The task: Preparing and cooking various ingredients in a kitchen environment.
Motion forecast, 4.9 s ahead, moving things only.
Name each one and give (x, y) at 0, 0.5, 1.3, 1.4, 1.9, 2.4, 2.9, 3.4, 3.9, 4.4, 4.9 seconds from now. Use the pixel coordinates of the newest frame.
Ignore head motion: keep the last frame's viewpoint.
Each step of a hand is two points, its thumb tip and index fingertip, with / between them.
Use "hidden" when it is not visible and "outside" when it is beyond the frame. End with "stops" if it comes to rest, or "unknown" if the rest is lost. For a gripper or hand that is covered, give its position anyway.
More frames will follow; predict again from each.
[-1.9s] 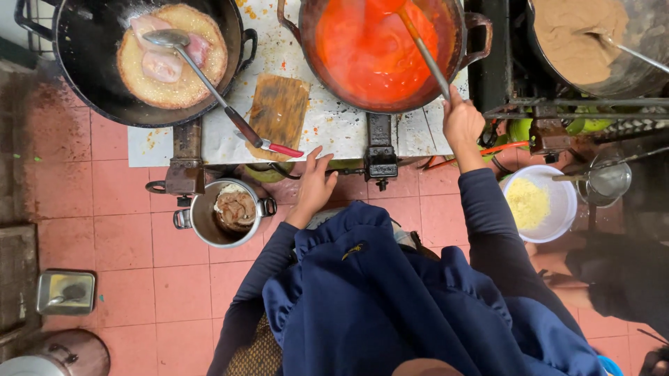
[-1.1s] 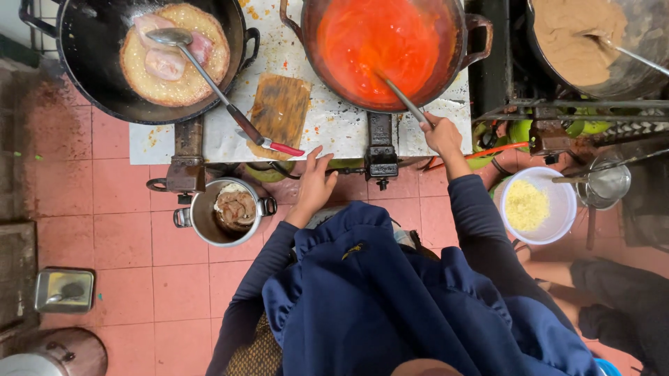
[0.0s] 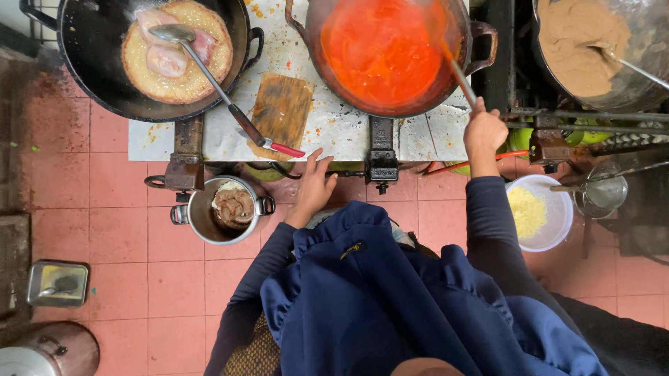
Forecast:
long-handled metal ladle: (450, 57) (382, 56) (474, 73) (468, 93) (397, 88) (419, 50) (457, 55) (390, 56) (407, 51) (466, 70) (399, 102)
right hand: (476, 112)/(482, 98) (411, 104)/(416, 94) (520, 101)/(524, 97) (514, 110)/(521, 117) (418, 118)/(422, 109) (443, 102)/(449, 88) (481, 105)/(485, 96) (412, 98)/(418, 88) (436, 104)/(442, 91) (497, 118)/(501, 103) (424, 134)/(430, 124)

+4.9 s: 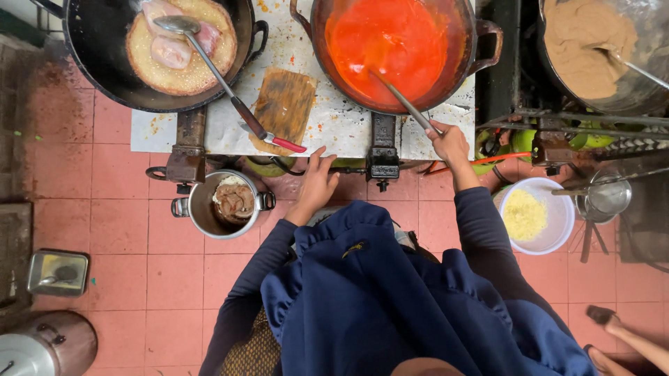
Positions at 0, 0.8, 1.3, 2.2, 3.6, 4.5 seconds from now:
long-handled metal ladle: (401, 98) (422, 56) (401, 79) (373, 96) stops
metal spatula with dark handle: (212, 68) (212, 68) (212, 68) (185, 68) (177, 56) (142, 105)
left hand: (336, 176)/(333, 157) (338, 173)/(335, 153) (344, 173)/(341, 153) (223, 189)/(209, 172) (218, 184)/(207, 167) (215, 187)/(204, 170)
right hand: (426, 131)/(432, 121) (470, 111)/(459, 94) (432, 131)/(426, 114) (253, 119)/(247, 89) (267, 102)/(263, 77) (259, 127)/(234, 107)

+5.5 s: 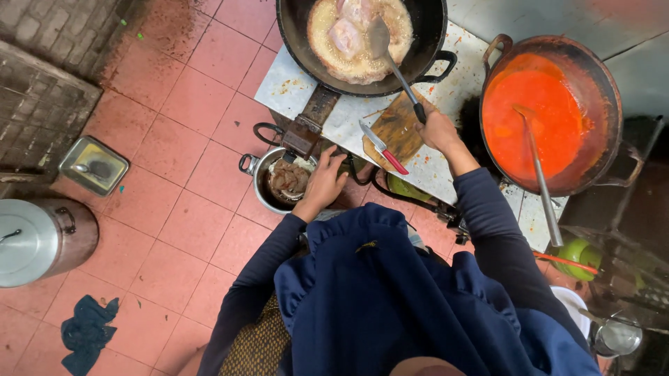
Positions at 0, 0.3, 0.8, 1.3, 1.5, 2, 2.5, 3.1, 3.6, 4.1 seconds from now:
metal spatula with dark handle: (398, 75) (398, 86) (383, 62) (352, 59) (360, 34) (389, 50) (409, 36) (403, 34) (402, 56) (392, 56)
right hand: (416, 125)/(424, 100) (414, 131)/(417, 115) (407, 123)/(412, 94) (391, 127)/(388, 95) (404, 102)/(395, 70) (422, 112)/(421, 83) (424, 80)/(423, 62) (418, 76)/(415, 56) (418, 93)/(420, 74) (402, 105)/(411, 81)

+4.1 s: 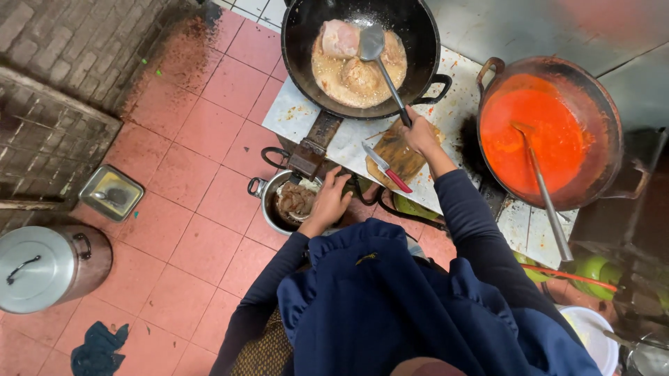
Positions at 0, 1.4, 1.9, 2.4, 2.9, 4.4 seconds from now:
metal spatula with dark handle: (389, 81) (399, 83) (403, 90) (422, 72) (385, 94) (377, 122)
red-handled knife: (387, 169) (387, 169) (387, 169) (387, 169) (387, 169) (408, 175)
left hand: (350, 194)/(348, 174) (349, 196)/(348, 177) (357, 193)/(356, 174) (358, 193)/(357, 175) (361, 198)/(362, 179) (387, 192)/(386, 193)
right hand: (401, 126)/(408, 103) (426, 138)/(417, 111) (435, 145)/(424, 119) (441, 124)/(437, 100) (395, 146)/(406, 124) (416, 195)/(416, 186)

